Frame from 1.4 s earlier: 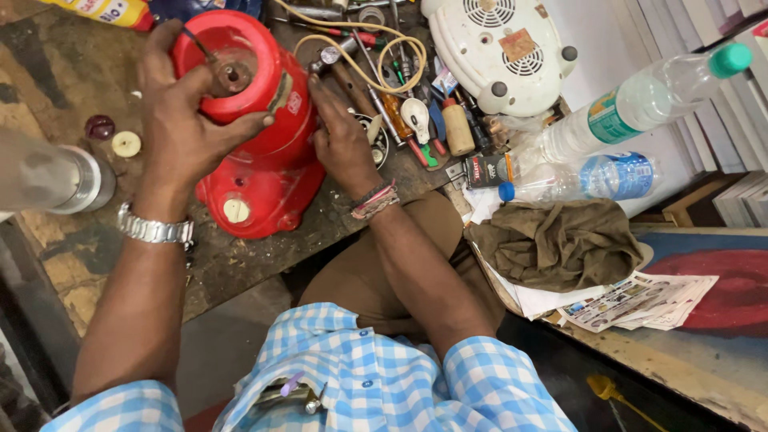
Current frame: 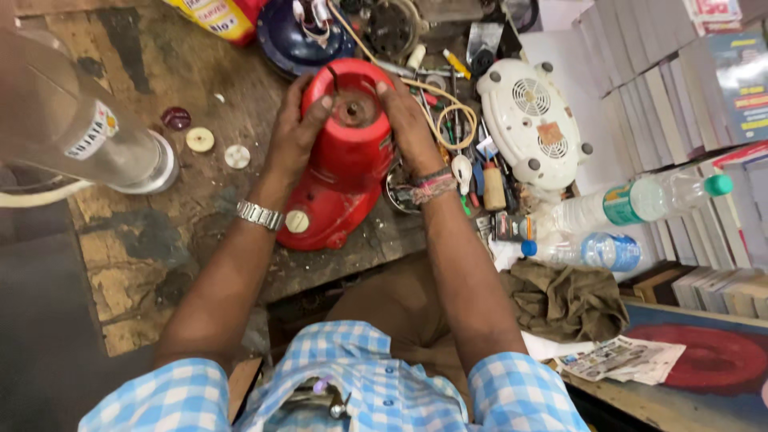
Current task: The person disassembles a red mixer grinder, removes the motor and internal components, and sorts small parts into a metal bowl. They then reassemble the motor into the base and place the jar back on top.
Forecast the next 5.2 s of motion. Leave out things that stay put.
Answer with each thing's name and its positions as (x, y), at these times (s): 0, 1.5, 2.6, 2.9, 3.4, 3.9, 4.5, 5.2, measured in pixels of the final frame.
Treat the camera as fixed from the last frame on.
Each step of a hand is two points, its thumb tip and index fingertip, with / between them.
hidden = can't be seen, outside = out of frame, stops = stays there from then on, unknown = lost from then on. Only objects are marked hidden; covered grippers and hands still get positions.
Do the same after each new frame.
red mixer grinder base: (341, 156) (335, 157) (335, 163) (335, 163) (335, 163) (335, 163) (335, 163) (326, 162)
metal bowl of small parts: (402, 190) (402, 190) (401, 182) (399, 182) (440, 111) outside outside outside
left hand: (324, 101)/(313, 73) (317, 93)/(310, 61) (366, 270)/(375, 248) (360, 272)/(371, 250) (361, 265)/(377, 242) (378, 257)/(386, 245) (362, 272)/(373, 252) (264, 202)/(245, 189)
right hand: (383, 84)/(367, 70) (414, 119)/(443, 83) (385, 210)/(431, 154) (384, 212)/(427, 157) (415, 133)/(474, 91) outside (436, 61)/(469, 34) (319, 124)/(337, 45)

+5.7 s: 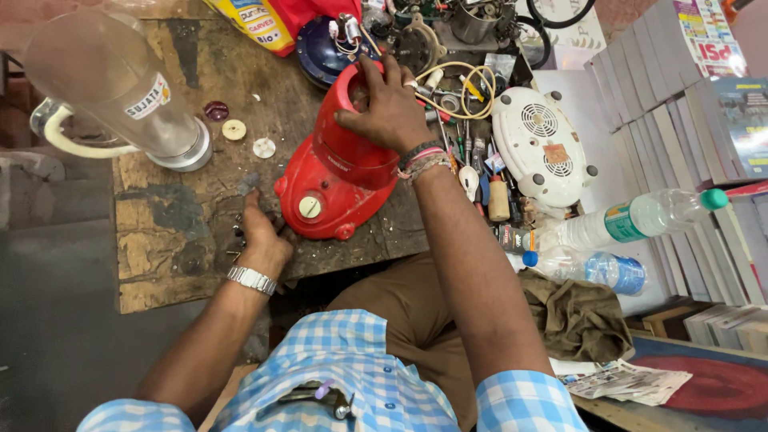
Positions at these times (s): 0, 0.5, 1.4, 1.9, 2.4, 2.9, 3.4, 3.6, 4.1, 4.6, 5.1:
red mixer grinder base: (342, 162) (366, 137) (374, 145) (360, 129) (353, 136) (362, 156) (366, 166) (362, 163) (361, 164) (362, 219) (368, 233)
left hand: (252, 193)/(273, 203) (300, 175)/(301, 166) (323, 178)/(331, 152) (307, 168)/(317, 153) (332, 224)/(363, 192) (347, 245)/(365, 216) (329, 154)/(336, 113) (306, 109)/(330, 119) (304, 114)/(333, 129) (293, 183)/(338, 160) (306, 201)/(343, 166)
right hand: (342, 120)/(367, 56) (408, 104)/(425, 28) (440, 172)/(461, 79) (381, 198)/(429, 135) (368, 200)/(407, 149) (463, 175)/(439, 162) (465, 150)/(434, 145) (466, 152)/(432, 147) (458, 162)/(431, 159) (450, 244)/(435, 204) (454, 265)/(442, 223)

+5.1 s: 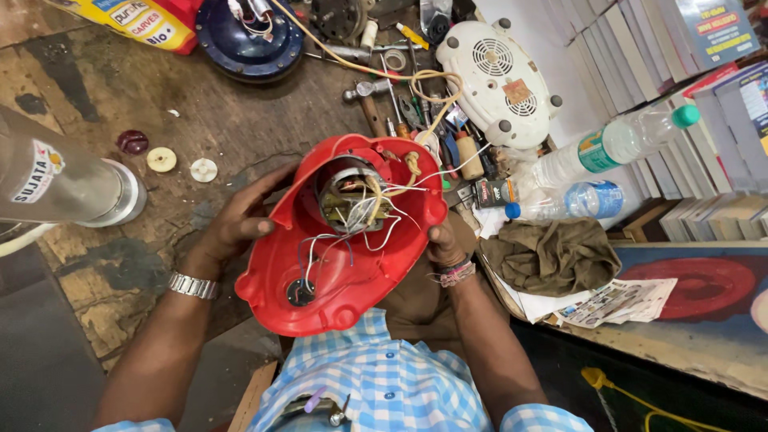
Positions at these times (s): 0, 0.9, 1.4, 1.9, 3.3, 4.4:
red mixer grinder base: (342, 230) (339, 228) (317, 153) (312, 144) stops
left hand: (266, 224)/(295, 165) (263, 212)/(298, 162) (231, 95)/(279, 106) (245, 77)/(261, 85) (195, 152)/(180, 138) (318, 140)/(315, 127)
right hand: (436, 233)/(414, 189) (437, 229)/(410, 192) (418, 139)/(391, 142) (414, 136)/(401, 123) (423, 155)/(417, 146) (368, 142)/(342, 124)

